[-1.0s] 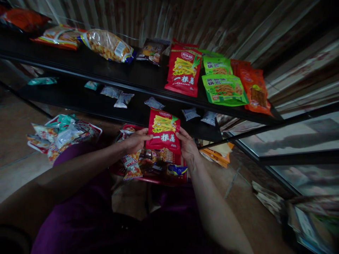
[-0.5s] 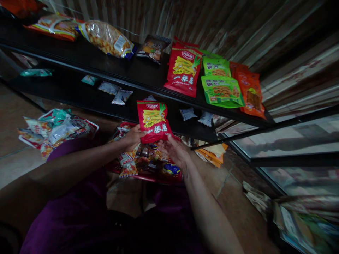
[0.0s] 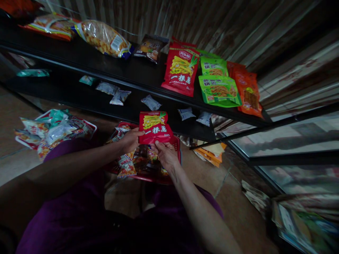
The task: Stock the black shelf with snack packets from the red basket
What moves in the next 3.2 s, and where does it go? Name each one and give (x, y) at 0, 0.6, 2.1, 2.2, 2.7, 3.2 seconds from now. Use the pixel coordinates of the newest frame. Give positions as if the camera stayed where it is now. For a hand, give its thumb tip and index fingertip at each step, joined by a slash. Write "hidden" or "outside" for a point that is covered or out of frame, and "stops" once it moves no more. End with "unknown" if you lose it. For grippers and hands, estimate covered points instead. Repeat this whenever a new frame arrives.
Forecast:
red snack packet with yellow sticks pictured: (155, 128) (155, 127) (160, 130) (160, 132) (163, 135) (158, 128)
left hand: (147, 133)/(150, 128) (149, 133)/(153, 128) (150, 136)/(153, 131) (150, 137)/(153, 132) (150, 136)/(148, 125) (156, 136)/(158, 132)
right hand: (155, 141)/(159, 141) (155, 142)/(158, 143) (172, 134)/(173, 135) (171, 135)/(173, 135) (173, 135)/(175, 133) (154, 139)/(154, 135)

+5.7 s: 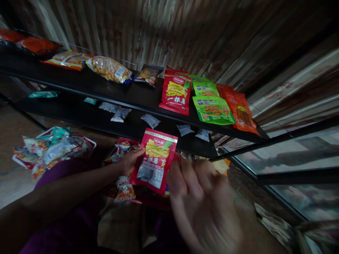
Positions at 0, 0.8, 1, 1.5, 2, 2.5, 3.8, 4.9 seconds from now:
red snack packet with yellow sticks pictured: (155, 159) (156, 158) (157, 159) (159, 159) (155, 159) (152, 156) (152, 148) (157, 151)
left hand: (146, 148)/(151, 151) (147, 149)/(152, 151) (149, 151)/(152, 151) (152, 151)/(153, 154) (147, 144)/(150, 148) (142, 143)/(145, 144) (143, 149)/(145, 149) (148, 174)/(156, 159)

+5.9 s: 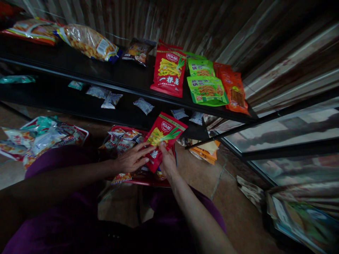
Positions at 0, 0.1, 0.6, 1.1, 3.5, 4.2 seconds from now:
red snack packet with yellow sticks pictured: (163, 140) (162, 142) (149, 145) (148, 143) (147, 137) (155, 112)
left hand: (147, 158)/(154, 148) (143, 147)/(148, 138) (143, 137)/(147, 137) (142, 137)/(145, 135) (143, 149)/(145, 142) (147, 126)/(147, 120)

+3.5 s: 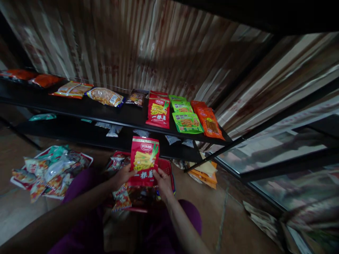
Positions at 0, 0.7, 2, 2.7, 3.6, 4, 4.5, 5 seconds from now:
red snack packet with yellow sticks pictured: (144, 162) (149, 142) (160, 112) (160, 116) stops
left hand: (140, 171)/(142, 166) (143, 153)/(143, 148) (153, 118)/(152, 117) (162, 126)/(166, 117) stops

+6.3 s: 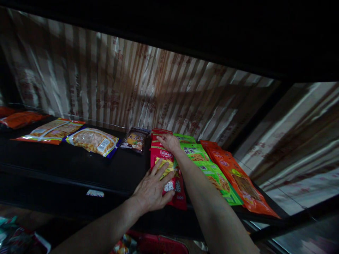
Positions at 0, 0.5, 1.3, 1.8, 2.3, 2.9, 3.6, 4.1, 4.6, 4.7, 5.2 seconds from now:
red snack packet with yellow sticks pictured: (167, 175) (169, 176) (168, 174) (165, 168) (166, 168) (163, 170) (163, 167) (164, 166) (161, 165) stops
left hand: (172, 193)/(175, 173) (170, 193)/(174, 174) (168, 191)/(174, 173) (165, 181)/(171, 166) (164, 174)/(167, 157) (160, 165)/(155, 151) (158, 162)/(151, 149) (160, 163)/(156, 151) (163, 165)/(158, 153) stops
right hand: (157, 137)/(162, 141) (159, 133)/(161, 130) (157, 131)/(160, 130) (157, 129)/(161, 127) (168, 125)/(171, 120) (172, 163)/(177, 154) (173, 150)/(180, 147) (167, 146)/(175, 138) (153, 134)/(158, 132) (152, 135)/(158, 133) (148, 134)/(152, 129)

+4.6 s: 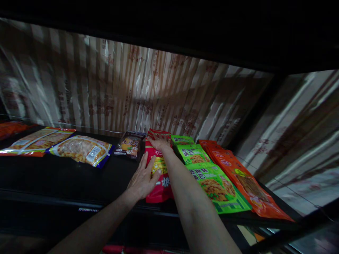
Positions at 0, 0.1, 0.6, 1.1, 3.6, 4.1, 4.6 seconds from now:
left hand: (159, 170)/(154, 157) (160, 171)/(154, 157) (159, 172)/(154, 158) (159, 173)/(154, 157) (155, 135)/(155, 140) unknown
right hand: (148, 137)/(154, 134) (147, 138)/(154, 136) (143, 137)/(147, 132) (149, 137)/(151, 131) (166, 182)/(174, 169) stops

